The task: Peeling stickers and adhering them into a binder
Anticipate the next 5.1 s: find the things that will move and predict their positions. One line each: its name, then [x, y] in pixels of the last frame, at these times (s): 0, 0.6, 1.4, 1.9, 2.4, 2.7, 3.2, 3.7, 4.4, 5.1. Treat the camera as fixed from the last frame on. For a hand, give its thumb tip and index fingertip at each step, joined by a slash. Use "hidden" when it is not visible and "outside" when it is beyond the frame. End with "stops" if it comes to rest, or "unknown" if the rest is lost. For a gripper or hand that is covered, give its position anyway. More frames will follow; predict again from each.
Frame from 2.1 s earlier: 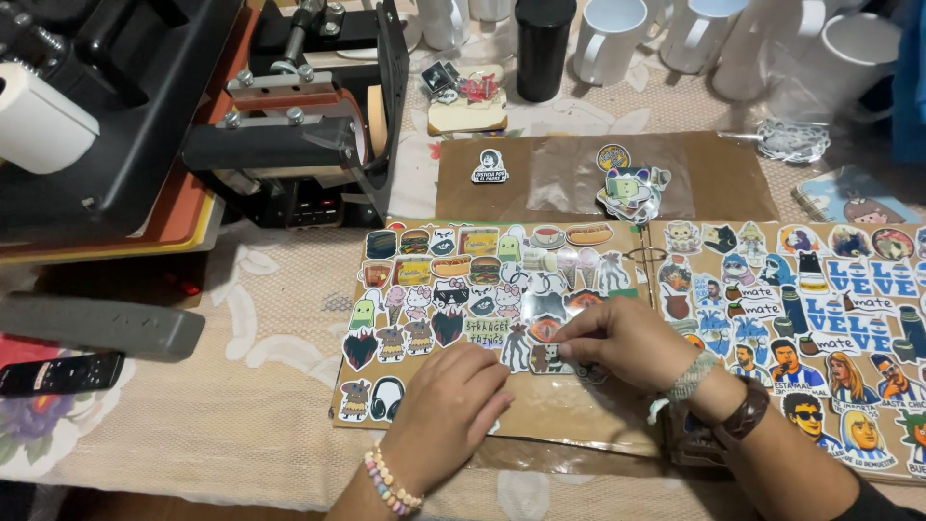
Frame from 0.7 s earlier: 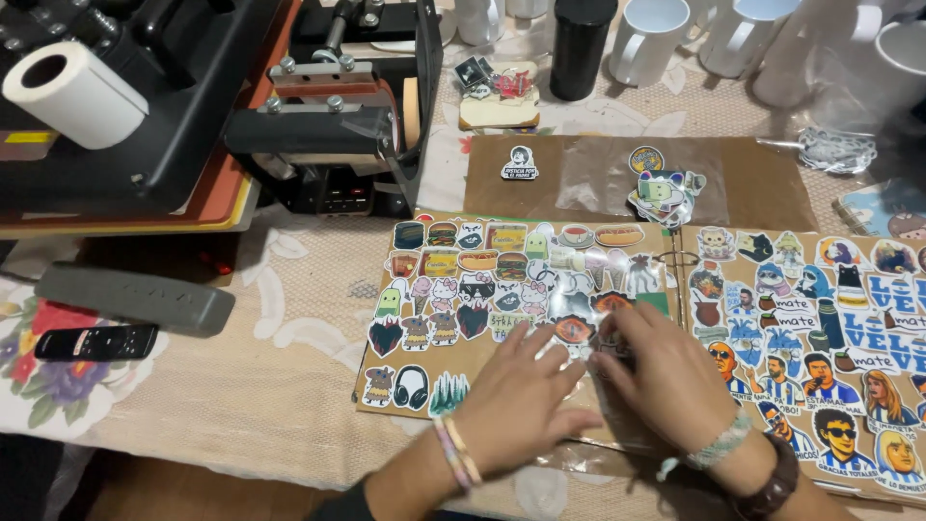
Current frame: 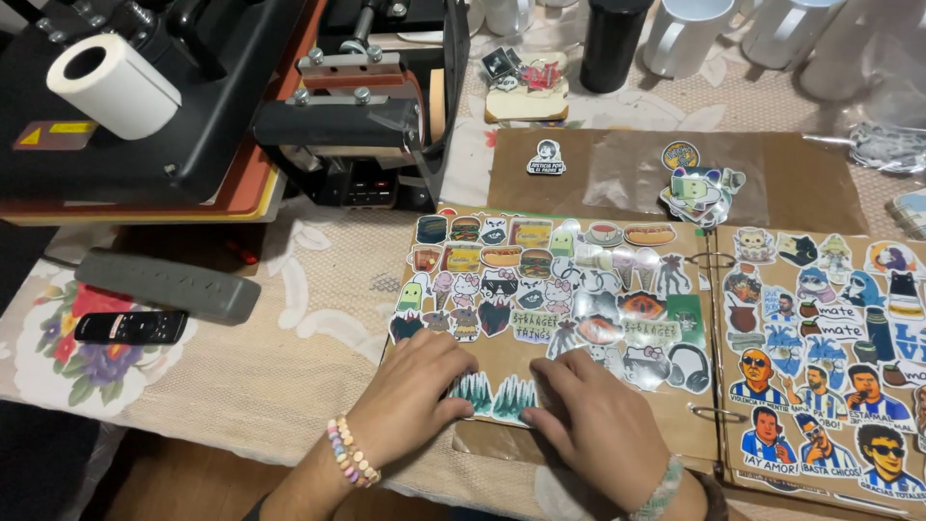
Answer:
green forest sticker: [472, 392] [475, 396] [465, 389] [532, 367] [530, 366] [536, 368] [550, 364] [533, 360] stops
green forest sticker: [514, 398] [509, 399] [502, 424] [597, 419] [589, 419] [590, 421] [589, 422] [567, 376] [491, 341] [489, 350]
left hand: [474, 415]/[471, 377] [467, 409]/[468, 382] [462, 400]/[455, 388] [522, 377]/[516, 355] [534, 370]/[525, 346] [535, 373]/[526, 349] [525, 369]/[521, 371] [482, 423]/[468, 415] [529, 450]/[496, 372] [525, 443]/[509, 350]
right hand: [527, 411]/[533, 369] [514, 417]/[528, 399] [507, 428]/[528, 423] [601, 433]/[618, 426] [590, 430]/[606, 428] [589, 429]/[605, 429] [591, 431]/[607, 430] [579, 378]/[571, 369] [499, 345]/[508, 319] [599, 352]/[619, 340]

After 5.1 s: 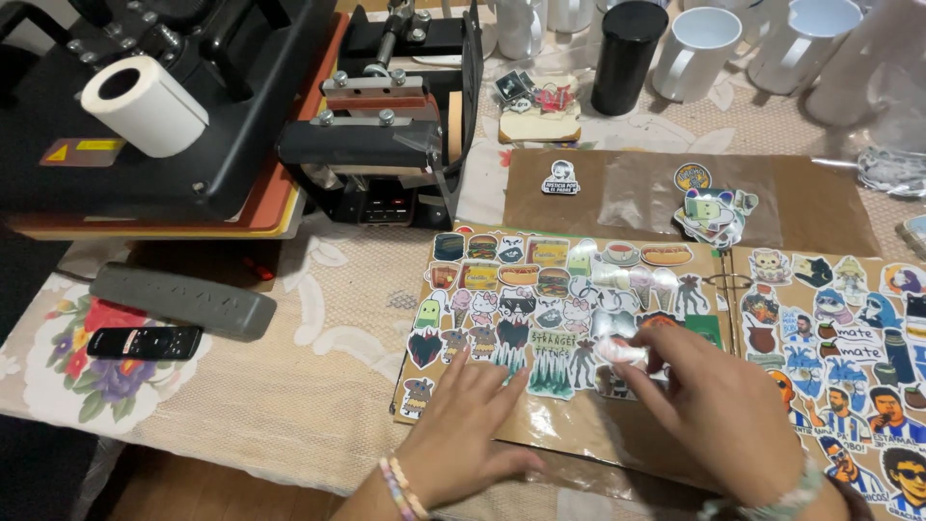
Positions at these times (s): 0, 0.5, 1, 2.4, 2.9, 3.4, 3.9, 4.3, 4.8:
black headphones sticker: [450, 403] [452, 400] [451, 411] [469, 381] stops
brown capybara sticker: [417, 397] [417, 397] [417, 397] [417, 397] [417, 397] [417, 397] [417, 409] [419, 409] [408, 420]
left hand: [548, 465]/[527, 369] [451, 415]/[452, 383] [440, 409]/[438, 404] [470, 386]/[471, 374] [469, 385]/[469, 373] [471, 381]/[457, 352] [418, 420]/[413, 397] [423, 418]/[405, 407] [410, 430]/[396, 420]
right hand: [620, 372]/[640, 359] [550, 474]/[541, 458] [525, 459]/[516, 443] [515, 462]/[507, 427] stops

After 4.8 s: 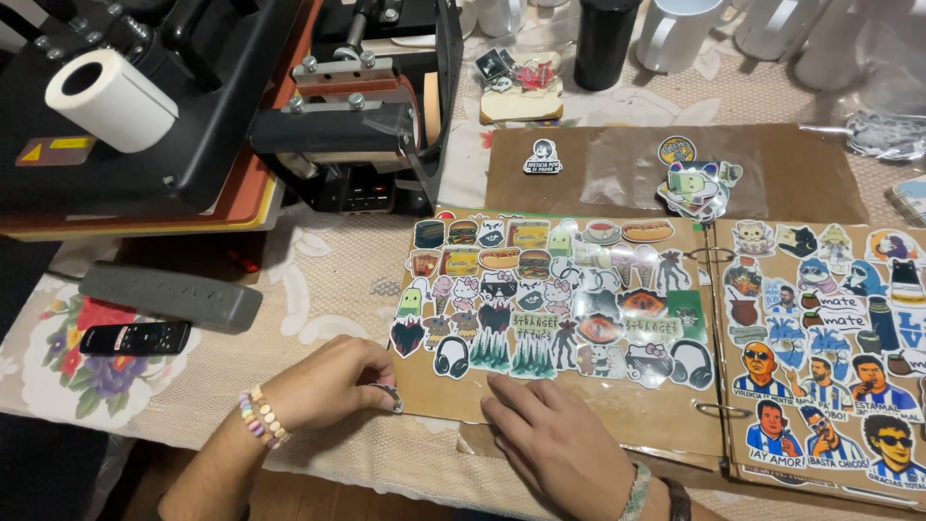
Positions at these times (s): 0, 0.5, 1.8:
brown capybara sticker: [392, 398] [408, 359] [425, 358]
left hand: [394, 408]/[380, 398] [411, 369]/[390, 350] [431, 372]/[416, 349]

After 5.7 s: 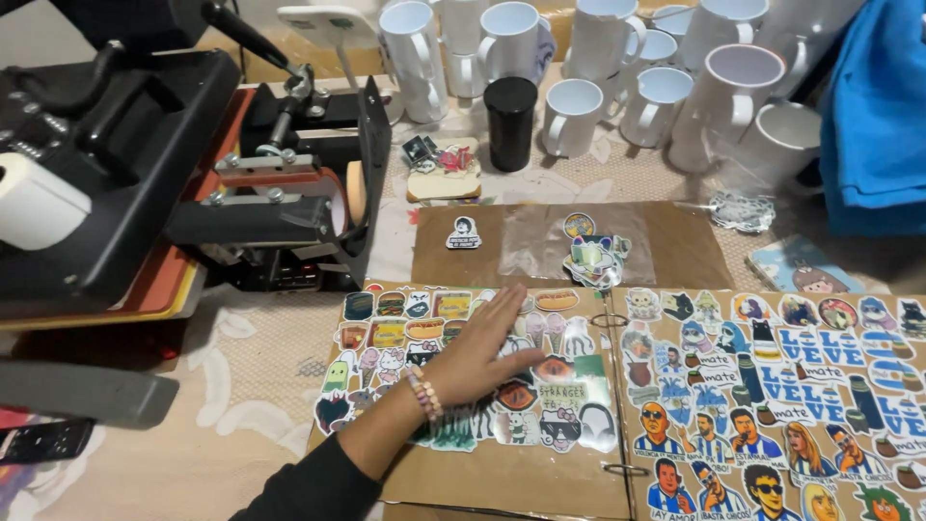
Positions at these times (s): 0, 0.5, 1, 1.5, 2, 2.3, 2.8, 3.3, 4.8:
piece of clear tape: hidden [348, 259] [347, 264] [572, 366] [570, 376] [568, 376] [564, 378] [568, 369] [569, 388]
left hand: [543, 359]/[525, 294] [338, 288]/[319, 265] [342, 284]/[338, 280] [564, 371]/[551, 370] [559, 380]/[557, 381] [555, 377]/[554, 378] [559, 380]/[557, 379] [550, 371]/[519, 314] [553, 399]/[569, 401]

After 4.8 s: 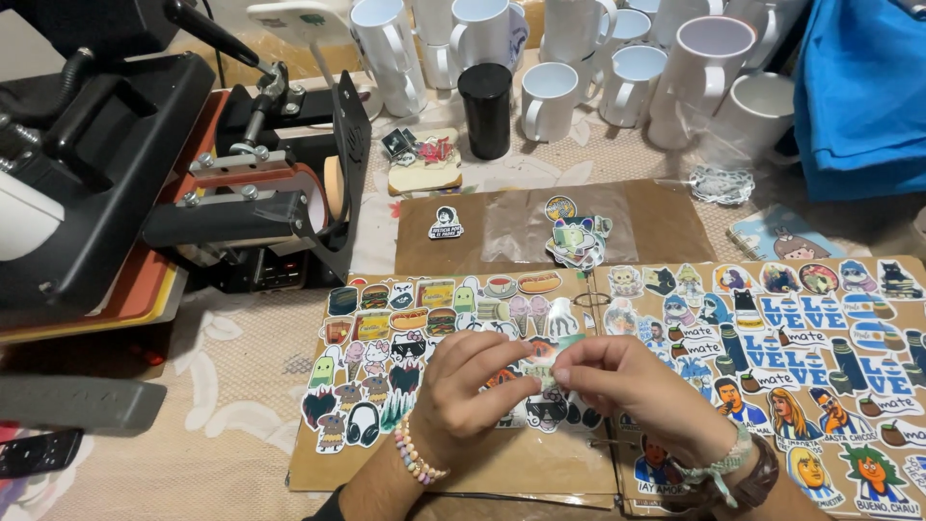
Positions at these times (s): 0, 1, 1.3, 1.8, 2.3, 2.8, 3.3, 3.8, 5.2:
left hand: [517, 380]/[535, 382] [531, 370]/[520, 336] [526, 367]/[524, 350] [522, 370]/[523, 356] [537, 377]/[539, 352] [529, 369]/[532, 361] [528, 375]/[519, 326] [526, 370]/[530, 359] [535, 369]/[541, 359]
right hand: [556, 375]/[552, 380] [547, 369]/[547, 367] [556, 368]/[540, 362] [571, 377]/[547, 367] [551, 380]/[549, 366] [542, 377]/[539, 364] [546, 363]/[547, 356] [550, 373]/[552, 364] unknown

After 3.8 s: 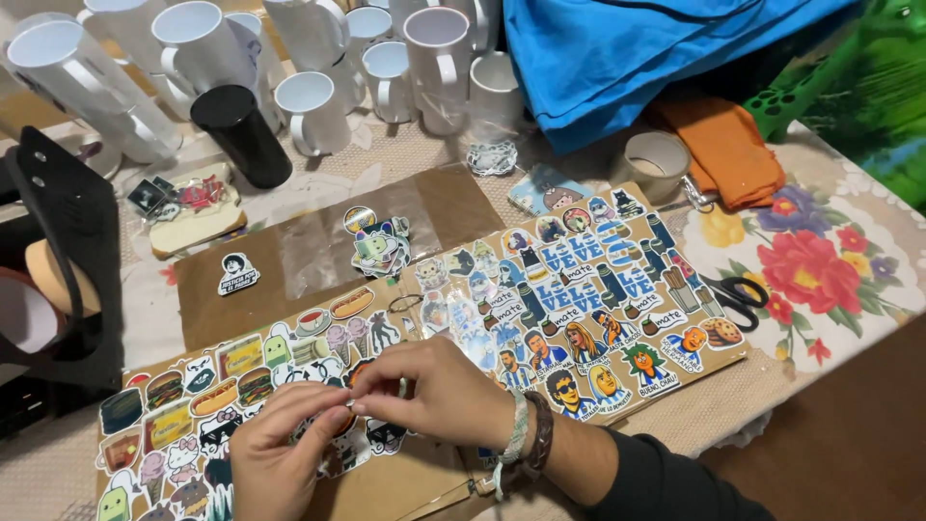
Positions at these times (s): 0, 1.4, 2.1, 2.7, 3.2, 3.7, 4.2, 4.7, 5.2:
piece of clear tape: [352, 402] [355, 401] [357, 440] [325, 440] [321, 435] [273, 403] [291, 408] [296, 416] hidden
black-handled scissors: [728, 294] hidden [401, 490] [410, 466] [455, 440] [460, 379] stops
white-backed die-cut sticker: hidden hidden hidden hidden hidden hidden [385, 254] [375, 245] [356, 493]
left hand: [345, 409]/[346, 396] [344, 408]/[351, 393] [346, 442]/[363, 438] [336, 462]/[305, 430] [329, 444]/[290, 411] [274, 419]/[251, 390] [301, 428]/[286, 393] [308, 431]/[272, 391] outside

